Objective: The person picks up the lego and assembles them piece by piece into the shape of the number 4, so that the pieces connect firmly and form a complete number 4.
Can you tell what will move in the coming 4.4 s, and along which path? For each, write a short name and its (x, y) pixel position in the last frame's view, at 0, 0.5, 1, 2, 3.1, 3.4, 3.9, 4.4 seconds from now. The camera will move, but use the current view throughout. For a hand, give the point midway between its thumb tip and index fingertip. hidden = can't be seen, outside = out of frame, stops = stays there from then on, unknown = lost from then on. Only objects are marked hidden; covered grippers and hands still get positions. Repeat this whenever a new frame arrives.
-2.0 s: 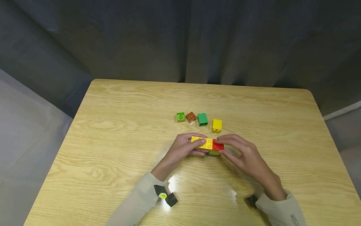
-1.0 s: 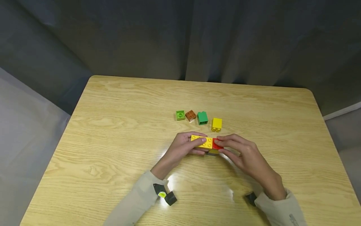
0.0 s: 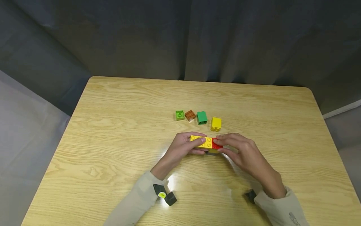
tall yellow square brick: (216, 124) (216, 124) (216, 124) (216, 124) (217, 127) (219, 128) (224, 131) (227, 132)
right hand: (221, 147) (220, 147) (221, 147) (227, 130) (219, 130) (221, 128) (229, 128) (232, 129)

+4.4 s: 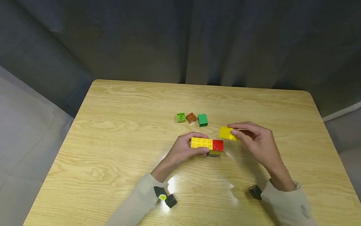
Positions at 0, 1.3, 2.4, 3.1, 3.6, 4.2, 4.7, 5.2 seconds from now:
tall yellow square brick: (227, 133) (221, 143) stops
left hand: (213, 143) (213, 143) (213, 143) (212, 140) (212, 138) (212, 137) (204, 129) (201, 125)
right hand: (232, 130) (218, 136) (222, 146) (222, 145) (220, 144) stops

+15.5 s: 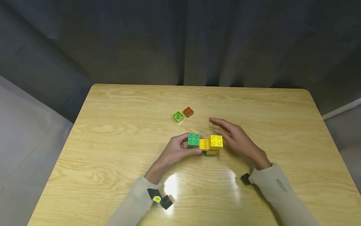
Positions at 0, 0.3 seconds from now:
right hand: (217, 125) (207, 120)

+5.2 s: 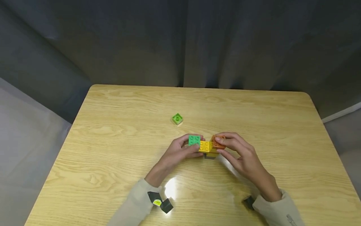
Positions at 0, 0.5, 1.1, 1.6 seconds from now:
left hand: (206, 141) (202, 135) (202, 135) (189, 127)

